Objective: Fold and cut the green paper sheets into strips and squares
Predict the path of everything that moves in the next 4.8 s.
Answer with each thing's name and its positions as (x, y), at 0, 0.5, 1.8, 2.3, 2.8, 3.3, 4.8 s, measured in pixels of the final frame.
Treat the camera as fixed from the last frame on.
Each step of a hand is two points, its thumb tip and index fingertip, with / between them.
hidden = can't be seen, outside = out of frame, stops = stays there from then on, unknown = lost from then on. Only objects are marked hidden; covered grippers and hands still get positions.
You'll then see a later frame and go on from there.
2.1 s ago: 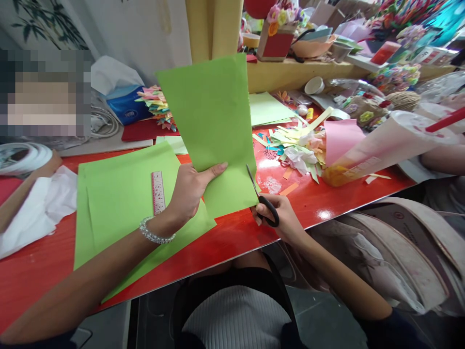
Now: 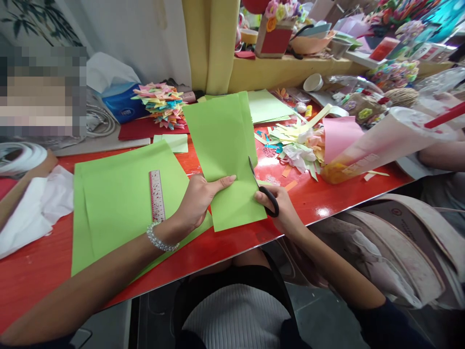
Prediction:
folded green paper sheet: (227, 160) (227, 160) (234, 172) (235, 177) (238, 181) (240, 184) (242, 193)
black-handled scissors: (262, 192) (262, 191) (265, 188) (264, 187) (267, 187) (267, 183) (270, 170)
left hand: (238, 176)/(236, 171) (240, 177)/(239, 173) (243, 189)/(244, 181) (245, 191)/(245, 186) (247, 195)/(246, 187) (251, 198)/(249, 189) (253, 205)/(251, 200)
right hand: (249, 196)/(249, 201) (251, 195)/(250, 200) (250, 193)/(255, 198) (250, 193)/(253, 195) (252, 190)/(255, 195) (253, 186)/(253, 189) (255, 169)/(252, 177)

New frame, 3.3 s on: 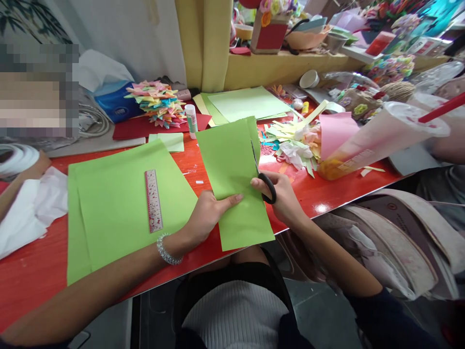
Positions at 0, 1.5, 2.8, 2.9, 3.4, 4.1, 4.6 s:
folded green paper sheet: (235, 182) (238, 191) (144, 98) (162, 115) (180, 123) (226, 137) (243, 167)
black-handled scissors: (262, 180) (264, 167) (271, 179) (281, 174) (289, 176) stops
narrow green paper strip: hidden hidden (272, 154) (288, 160) (296, 167) stops
left hand: (246, 196)/(245, 187) (248, 203)/(247, 198) (176, 122)/(168, 111) (186, 132)/(182, 126) (199, 144)/(193, 139) (186, 137)/(183, 132) (209, 177)/(211, 177)
right hand: (248, 183)/(248, 186) (249, 166)/(247, 175) (262, 188)/(259, 163) (275, 179)/(271, 158) (281, 172)/(279, 152) (272, 144)/(267, 143) (282, 168)/(279, 167)

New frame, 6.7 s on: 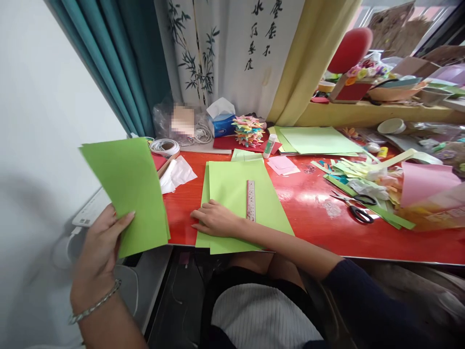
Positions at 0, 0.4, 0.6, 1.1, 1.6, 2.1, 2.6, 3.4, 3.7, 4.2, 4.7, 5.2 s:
folded green paper sheet: (132, 194) (177, 179) (174, 132) (286, 144) (316, 208) (313, 207) (317, 204) (308, 182) (311, 180) (310, 181) (310, 182) (308, 184)
red paper square: (275, 148) (275, 148) (275, 148) (275, 148) (275, 148) (283, 167) (293, 194) (281, 188) (281, 190) (281, 192) (279, 186) (269, 187)
stack of large green sheets: (238, 206) (241, 211) (223, 211) (224, 207) stops
left hand: (141, 211)/(140, 195) (176, 177)/(171, 164) (182, 158)/(174, 143) (272, 180)/(266, 183) (275, 171)/(262, 177) (289, 154)/(285, 148) (288, 201)/(287, 198) (278, 183)/(271, 185) (279, 184)/(275, 180) (277, 185)/(272, 180) (278, 181)/(272, 168) (273, 173)/(269, 168)
right hand: (192, 226)/(195, 220) (198, 213)/(207, 222) (190, 194)/(189, 206) (300, 175)/(295, 173) (338, 202)/(324, 199) (335, 202)/(320, 199) (329, 196)/(316, 195) (342, 184)/(341, 172) (347, 185)/(350, 181) (344, 187)/(345, 182) (342, 187)/(339, 182) (339, 188)/(334, 182)

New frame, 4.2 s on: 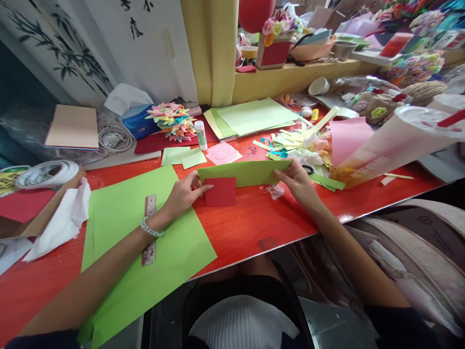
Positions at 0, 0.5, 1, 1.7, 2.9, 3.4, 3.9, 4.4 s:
folded green paper sheet: (244, 173) (245, 173) (243, 176) (240, 186) (239, 173) (239, 173) (245, 177) (244, 170)
red paper square: (220, 192) (217, 186) (206, 190) (211, 188) (210, 178) (210, 179) (215, 182) (211, 177)
left hand: (211, 187)/(206, 181) (210, 182)/(202, 167) (203, 174)/(199, 168) (205, 176)/(201, 172) (204, 182)/(203, 182) (204, 182)/(201, 186) (210, 188)/(203, 190) (205, 183)/(203, 183)
right hand: (276, 170)/(277, 164) (276, 170)/(273, 164) (272, 173)/(268, 165) (266, 183)/(265, 178) (272, 172)/(271, 166) (270, 173)/(268, 166) (276, 173)/(273, 171) (279, 171)/(275, 165)

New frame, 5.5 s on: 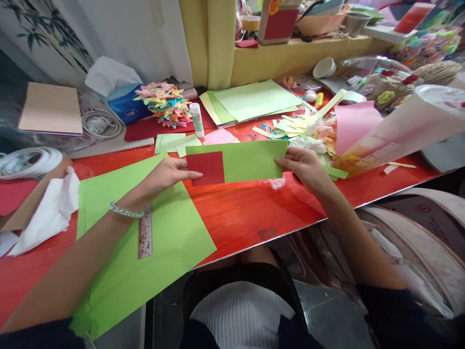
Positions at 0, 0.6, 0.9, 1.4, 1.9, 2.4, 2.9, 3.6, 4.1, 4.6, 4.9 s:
folded green paper sheet: (238, 162) (236, 161) (236, 164) (236, 164) (237, 163) (221, 138) (218, 116) (233, 109) (238, 110) stops
black-handled scissors: (307, 160) (307, 160) (307, 160) (303, 164) (300, 167) (298, 170) (301, 163) (242, 184) (242, 178) stops
red paper square: (206, 169) (205, 169) (205, 170) (206, 170) (205, 170) (189, 152) (184, 139) (192, 140) (195, 142) stops
left hand: (203, 175)/(200, 176) (201, 174)/(200, 170) (200, 174)/(197, 173) (202, 175)/(194, 178) (201, 175)/(198, 173) (188, 159)/(185, 153) (185, 148)/(181, 144) (192, 150)/(185, 148) (195, 153)/(190, 152) stops
right hand: (274, 158)/(269, 153) (271, 162)/(273, 153) (270, 163)/(271, 152) (270, 159)/(265, 154) (278, 157)/(275, 154) (305, 174)/(300, 163) (293, 179)/(292, 153) (232, 190)/(226, 186) (234, 186)/(227, 182) (232, 185)/(230, 185) (229, 187)/(233, 189)

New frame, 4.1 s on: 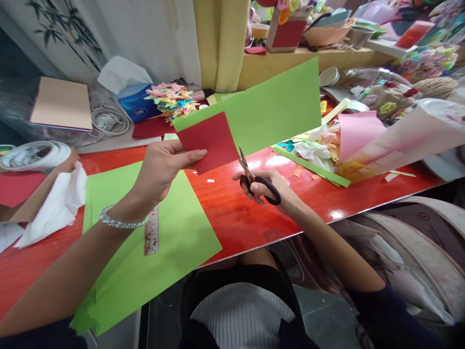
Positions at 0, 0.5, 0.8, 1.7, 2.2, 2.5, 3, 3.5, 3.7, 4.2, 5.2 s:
folded green paper sheet: (253, 113) (254, 114) (255, 114) (239, 145) (239, 146) (243, 146) (238, 147) (234, 146) (235, 154) (234, 147) (229, 148)
black-handled scissors: (252, 179) (251, 178) (250, 180) (251, 180) (251, 180) (250, 179) (248, 181) (258, 190) (316, 139) (252, 178) (250, 199)
red paper square: (209, 142) (210, 144) (209, 144) (217, 154) (218, 156) (219, 160) (218, 160) (210, 154) (212, 156) (213, 155) (206, 154)
left hand: (208, 152)/(203, 151) (211, 154)/(205, 152) (210, 154)/(205, 152) (216, 163)/(211, 164) (217, 167)/(212, 169) (219, 170)/(213, 171) (218, 169)/(214, 168) (207, 162)/(203, 162) (208, 164)/(204, 163) (210, 164)/(209, 162) (205, 162)/(199, 160)
right hand: (245, 186)/(236, 182) (244, 185)/(239, 185) (240, 187)/(242, 190) (239, 182)/(241, 190) (237, 179)/(248, 194) (236, 177)/(245, 193) (238, 172)/(236, 191) (261, 185)/(248, 204) (309, 140)/(269, 166) (247, 158)/(234, 196) (250, 187)/(241, 214)

